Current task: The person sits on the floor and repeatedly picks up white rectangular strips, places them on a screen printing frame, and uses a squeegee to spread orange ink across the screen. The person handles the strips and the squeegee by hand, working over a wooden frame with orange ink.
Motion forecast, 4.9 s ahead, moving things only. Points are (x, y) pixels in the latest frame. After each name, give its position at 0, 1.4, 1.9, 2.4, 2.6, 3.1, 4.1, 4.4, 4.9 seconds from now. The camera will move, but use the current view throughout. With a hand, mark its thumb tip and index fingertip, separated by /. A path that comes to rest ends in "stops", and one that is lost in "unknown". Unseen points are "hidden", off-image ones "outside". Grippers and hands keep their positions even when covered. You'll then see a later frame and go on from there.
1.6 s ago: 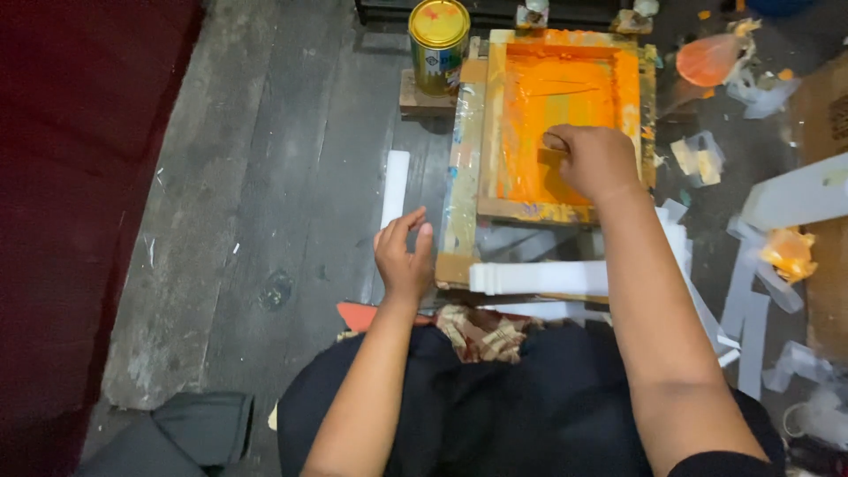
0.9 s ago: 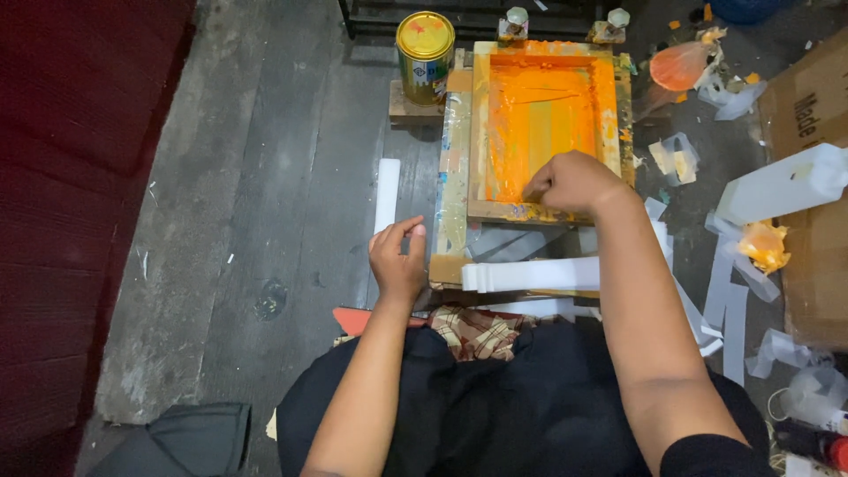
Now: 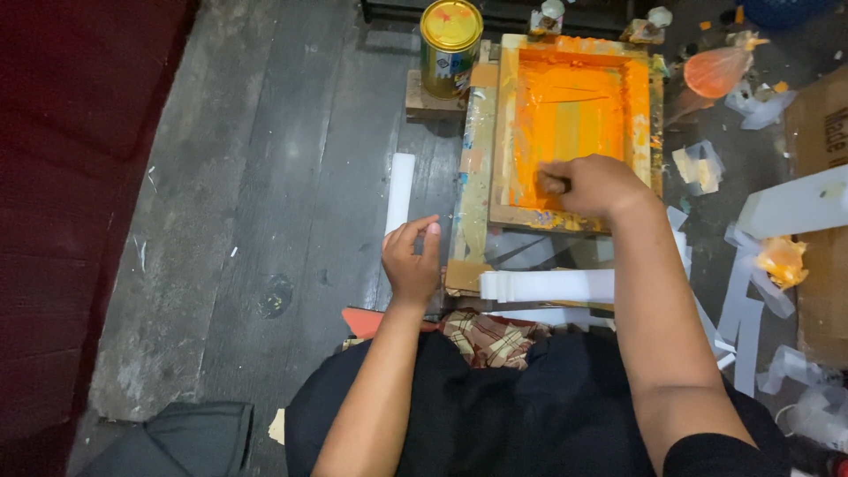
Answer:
wooden squeegee: (554, 182) (560, 177) (544, 157) (554, 181) (560, 149) (542, 160) (604, 236) (611, 233) (637, 224)
left hand: (434, 224)/(438, 220) (438, 227)/(443, 223) (434, 222)/(440, 218) (434, 228)/(439, 223) (435, 227)/(440, 222) (439, 225)/(442, 221) (465, 293)/(476, 261) (465, 286)/(478, 254) (479, 280)/(481, 255)
right hand: (573, 203)/(549, 174) (569, 187)/(565, 192) (554, 179)/(545, 139) (570, 191)/(568, 191) (574, 164)/(572, 154) (556, 182)/(544, 144) (613, 266)/(609, 218) (617, 261)/(615, 216) (640, 247)/(640, 215)

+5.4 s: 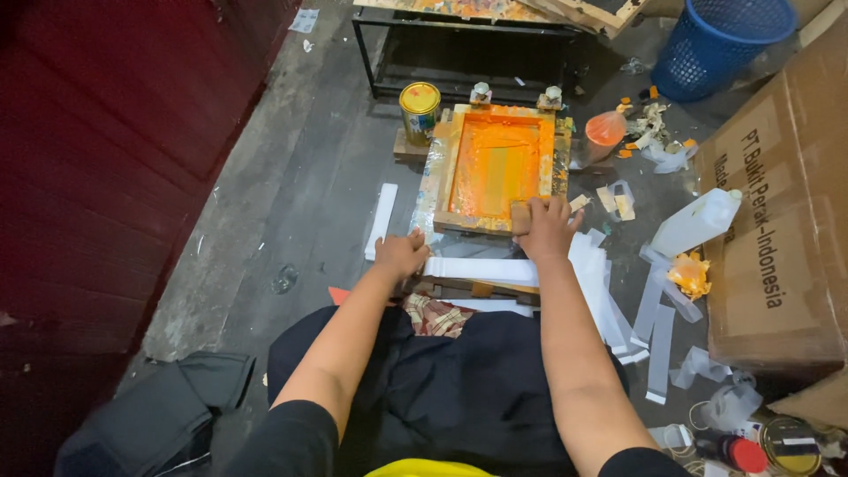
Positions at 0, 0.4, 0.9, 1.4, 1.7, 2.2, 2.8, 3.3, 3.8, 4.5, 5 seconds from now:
wooden squeegee: (526, 216) (534, 202) (541, 178) (527, 214) (536, 217) stops
wooden screen printing frame with orange ink: (497, 170) (499, 160) (499, 147) (498, 168) stops
translucent white strip: hidden (487, 226) (484, 213) (457, 245) (436, 242) (475, 266) (463, 286) (458, 294) (459, 289) (453, 282) (486, 281)
left hand: (426, 247)/(423, 237) (472, 246)/(465, 225) (484, 236)/(486, 226) (435, 258)/(436, 245) (406, 264)/(404, 256) (445, 304)/(440, 288) (427, 320)/(423, 302) (406, 325)/(409, 302) (403, 325)/(410, 301) (409, 321)/(389, 291) (432, 321)/(425, 304)
right hand: (521, 235)/(529, 206) (526, 220)/(534, 194) (529, 200)/(544, 172) (517, 239)/(522, 201) (487, 253)/(517, 200) (455, 280)/(447, 264) (501, 263)/(496, 260) (514, 269)/(498, 256) (522, 267)/(511, 263) (515, 259)/(508, 226) (448, 303)/(436, 284)

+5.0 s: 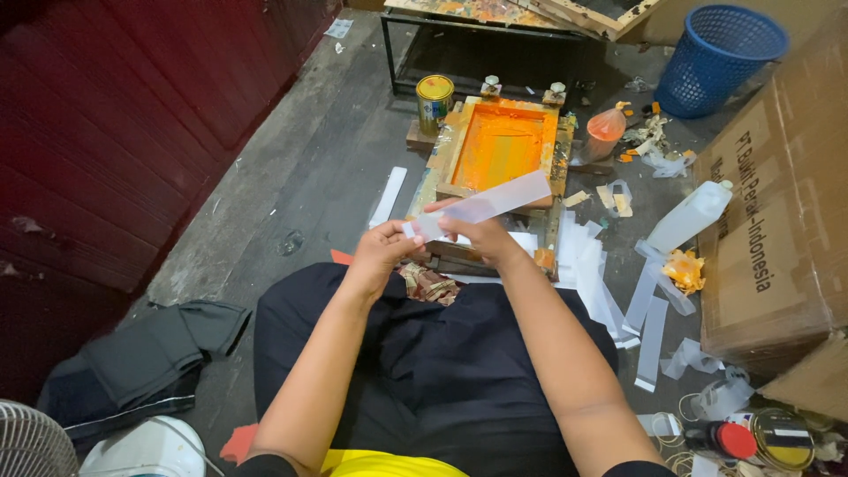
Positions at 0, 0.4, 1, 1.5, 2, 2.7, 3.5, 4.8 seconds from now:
translucent white strip: (477, 207) (467, 211) (428, 206) (382, 239) (430, 219) (422, 210) (383, 175) (385, 192)
left hand: (423, 240)/(418, 228) (413, 243)/(407, 233) (373, 221)/(372, 213) (435, 232)/(435, 201) (387, 215)/(412, 222) (379, 231)/(377, 225) (360, 212)/(349, 205) (382, 221)/(377, 213)
right hand: (439, 223)/(430, 208) (448, 212)/(440, 202) (485, 195)/(475, 187) (448, 231)/(439, 209) (489, 212)/(482, 199) (454, 212)/(454, 201) (396, 139)/(388, 138) (384, 168)/(386, 162)

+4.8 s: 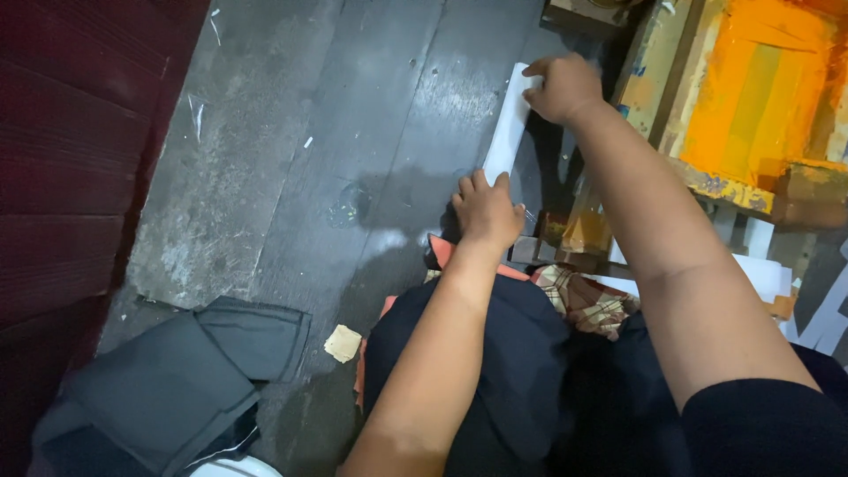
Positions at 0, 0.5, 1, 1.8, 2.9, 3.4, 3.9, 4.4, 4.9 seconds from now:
translucent white strip: (509, 129) (520, 130) (532, 141) stops
translucent white strip: hidden hidden (773, 327) (726, 296) (820, 294) (824, 279) (814, 276) (842, 280) outside
left hand: (520, 205)/(505, 181) (528, 197)/(505, 159) (583, 224)/(572, 179) (662, 308)/(677, 288) (726, 277)/(734, 268) (692, 244)/(676, 223) (684, 251)/(688, 247) (693, 259)/(692, 235) (704, 276)/(696, 254)
right hand: (525, 92)/(526, 74) (560, 178)/(556, 132) outside (764, 327)/(763, 298) outside outside outside outside outside

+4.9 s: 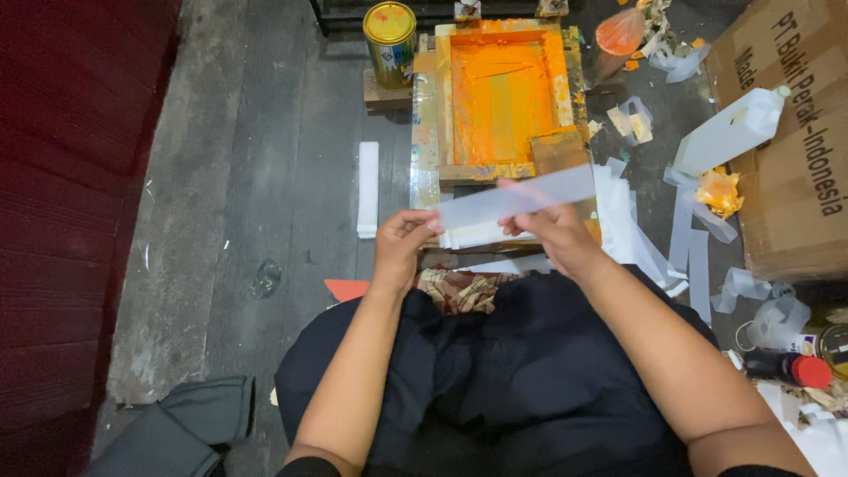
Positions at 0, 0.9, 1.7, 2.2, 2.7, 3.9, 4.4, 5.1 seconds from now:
translucent white strip: (514, 199) (524, 223) (448, 219) (446, 209) (441, 226) (437, 229) (468, 209) (469, 198)
left hand: (437, 224)/(430, 213) (443, 217)/(442, 230) (364, 209)/(371, 228) (381, 200)/(360, 196) (439, 224)/(453, 197) (439, 204)/(437, 210) (387, 203)/(414, 199) (392, 206)/(397, 206)
right hand: (517, 218)/(504, 197) (503, 217)/(491, 207) (509, 212)/(498, 200) (516, 208)/(504, 191) (495, 233)/(479, 212) (510, 227)/(498, 206) (541, 206)/(531, 193) (543, 199)/(535, 186)

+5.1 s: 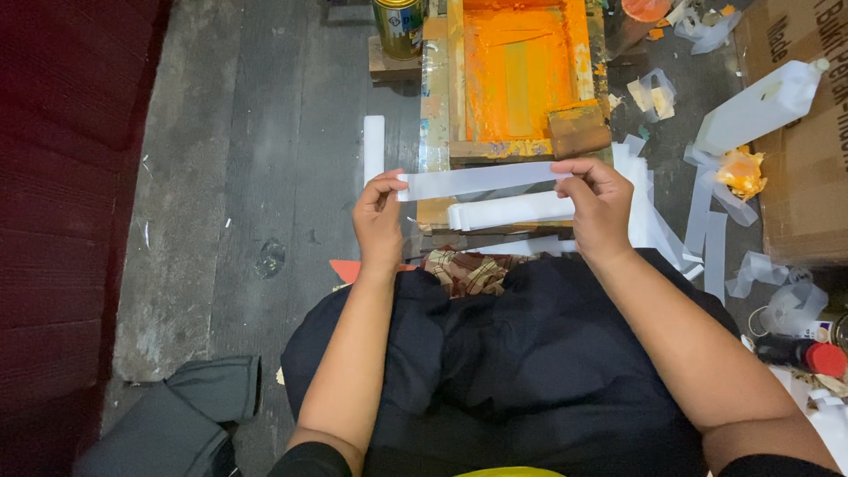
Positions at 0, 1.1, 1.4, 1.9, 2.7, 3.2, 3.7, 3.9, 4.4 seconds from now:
translucent white strip: (482, 179) (497, 177) (523, 196) (566, 209) (539, 210) (499, 201) (456, 196) stops
left hand: (399, 187)/(405, 186) (415, 189)/(408, 177) (438, 200)/(432, 184) (473, 232)/(472, 203) (455, 208)/(447, 195) (424, 192)/(414, 187) (383, 186)/(366, 186) (382, 186)/(363, 184) (372, 182)/(369, 159)
right hand: (561, 180)/(554, 166) (552, 180)/(556, 144) (527, 204)/(519, 166) (508, 219)/(496, 187) (512, 213)/(503, 189) (517, 207)/(511, 179) (520, 206)/(511, 179) (521, 203)/(512, 176) (526, 197)/(517, 173)

